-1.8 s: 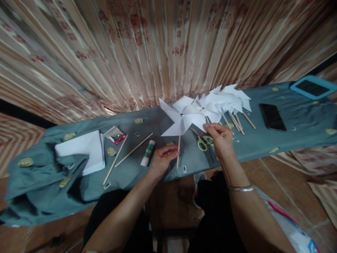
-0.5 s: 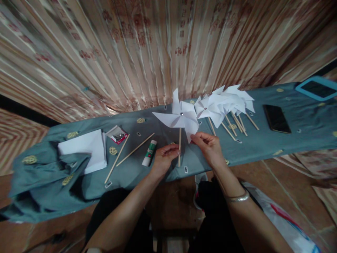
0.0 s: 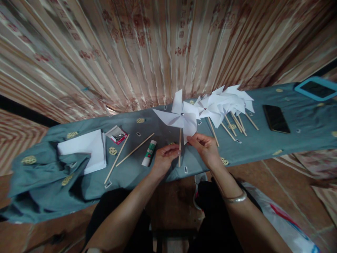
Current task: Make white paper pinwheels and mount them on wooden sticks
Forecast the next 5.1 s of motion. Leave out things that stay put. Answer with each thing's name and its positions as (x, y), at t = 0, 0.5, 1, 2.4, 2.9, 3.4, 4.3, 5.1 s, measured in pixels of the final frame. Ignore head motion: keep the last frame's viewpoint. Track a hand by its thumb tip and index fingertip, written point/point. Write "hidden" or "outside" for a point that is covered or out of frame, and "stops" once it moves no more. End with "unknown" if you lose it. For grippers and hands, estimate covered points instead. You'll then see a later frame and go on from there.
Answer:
white paper pinwheel on a wooden stick: (182, 117) (185, 115) (206, 104) (205, 113) stops
square sheet of white paper: (86, 148) (86, 148) (86, 148) (86, 148) (86, 148) (88, 151) (89, 152) (161, 146)
left hand: (183, 151)/(181, 148) (186, 152)/(184, 147) (181, 154)/(178, 147) (150, 174)/(154, 167) (141, 166)/(147, 161) (134, 178)/(137, 170) (133, 180)/(136, 171) (151, 173)/(142, 152)
right hand: (186, 137)/(192, 147) (181, 143)/(183, 147) (207, 126)/(208, 130) unknown

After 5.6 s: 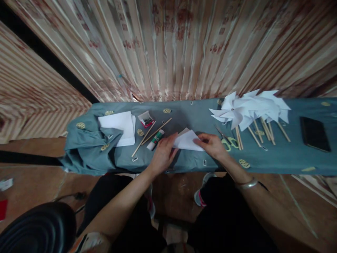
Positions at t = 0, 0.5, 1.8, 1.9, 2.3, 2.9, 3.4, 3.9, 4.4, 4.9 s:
square sheet of white paper: (188, 141) (185, 139) (187, 142) (187, 142) (187, 141) (189, 144) (192, 149) (191, 147) (192, 144) (187, 139)
left hand: (177, 149)/(180, 136) (187, 167)/(187, 149) (176, 165)/(176, 150) (173, 165)/(173, 150) (174, 165)/(173, 151) (174, 153)/(174, 145) (189, 149)/(197, 141) (185, 143)/(188, 144) (180, 149)/(188, 145) (181, 153)/(184, 151)
right hand: (194, 141)/(194, 143) (193, 137)/(191, 136) (206, 149)/(206, 137) (210, 150)/(210, 138) (211, 146)/(204, 138) (202, 144)/(201, 140) (197, 155)/(191, 148) (199, 155)/(192, 141) (198, 155)/(193, 152) (199, 152)/(194, 150)

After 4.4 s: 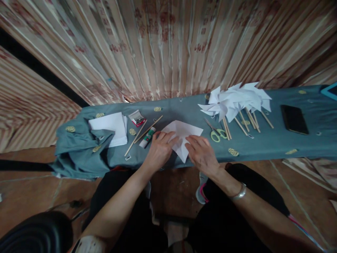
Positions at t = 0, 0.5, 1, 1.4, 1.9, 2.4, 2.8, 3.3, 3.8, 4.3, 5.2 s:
square sheet of white paper: (182, 138) (177, 134) (176, 130) (176, 130) (176, 130) (176, 130) (176, 130) (176, 131) (177, 133) stops
left hand: (171, 144)/(179, 139) (173, 147)/(175, 146) (176, 142)/(181, 132) (184, 151)/(181, 135) (184, 149)/(180, 134) (184, 148)/(180, 134) (185, 149)/(180, 135) (186, 151)/(179, 135) (169, 157)/(164, 141) (167, 157)/(160, 142) (166, 157)/(159, 142)
right hand: (188, 147)/(184, 145) (190, 145)/(185, 144) (186, 132)/(185, 131) (186, 132)/(185, 130) (186, 131)/(185, 130) (186, 131)/(185, 130) (185, 130)/(185, 128) (181, 136)/(184, 126) (199, 136)/(196, 129) (204, 133)/(197, 127) (195, 134)/(197, 134)

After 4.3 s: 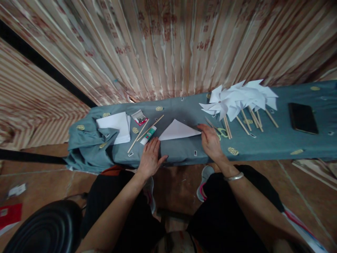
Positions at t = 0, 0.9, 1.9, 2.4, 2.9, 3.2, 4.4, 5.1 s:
square sheet of white paper: (178, 131) (179, 131) (176, 128) (189, 129) (186, 131) (180, 124) (162, 104) (166, 106)
scissors with light green handles: (217, 130) (217, 130) (217, 130) (217, 130) (215, 129) (214, 129) (185, 143) (184, 141)
left hand: (167, 155)/(160, 141) (166, 154)/(160, 141) (167, 120)/(172, 125) (181, 128)/(182, 126) (179, 125)/(176, 126) (171, 119)/(167, 120) (152, 110)/(150, 107) (157, 111)/(156, 110)
right hand: (203, 132)/(197, 127) (195, 133)/(196, 134) (189, 136)/(187, 135) (194, 129)/(191, 130) unknown

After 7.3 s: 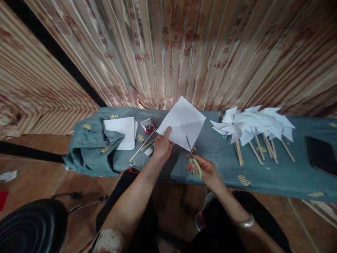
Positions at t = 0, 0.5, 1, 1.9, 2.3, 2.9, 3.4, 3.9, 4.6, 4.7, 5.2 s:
square sheet of white paper: (182, 124) (185, 126) (187, 128) (187, 129) (188, 129) (189, 130) (190, 131) (180, 129) (207, 141) (209, 139) (191, 138)
scissors with light green handles: (192, 157) (193, 156) (194, 156) (194, 157) (195, 157) (195, 156) (194, 157) (211, 166) (229, 148) (230, 147) (214, 144)
left hand: (173, 126)/(172, 126) (176, 127)/(174, 128) (177, 129)/(176, 130) (177, 130)/(177, 131) (178, 130)/(177, 131) (179, 131)/(178, 132) (178, 131)/(178, 132) (169, 129)/(168, 127) (183, 138)/(193, 142) (192, 145)/(197, 145) (197, 151)/(191, 143)
right hand: (190, 164)/(185, 156) (190, 163)/(187, 157) (191, 162)/(187, 161) (192, 162)/(189, 161) (193, 160)/(191, 161) (193, 159)/(190, 158) (194, 161)/(191, 159) (211, 169)/(202, 165) (213, 153)/(218, 149) (214, 150)/(221, 147) (199, 148)/(204, 144)

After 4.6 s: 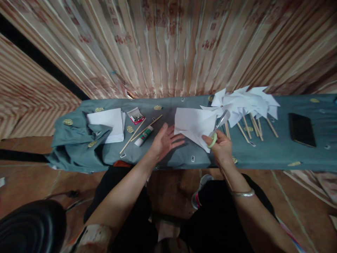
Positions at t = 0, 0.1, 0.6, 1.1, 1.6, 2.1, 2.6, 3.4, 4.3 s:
square sheet of white paper: (195, 126) (197, 123) (180, 124) (163, 112) (170, 113) stops
scissors with light green handles: (216, 130) (217, 129) (201, 128) (185, 151) stops
left hand: (170, 123)/(180, 128) (178, 130)/(185, 130) (185, 136)/(180, 130) (170, 123)/(160, 114) (174, 126)/(166, 117) stops
right hand: (201, 137)/(206, 133) (202, 133)/(209, 131) (187, 134)/(192, 129) (182, 158)/(176, 152) (181, 160)/(176, 156) stops

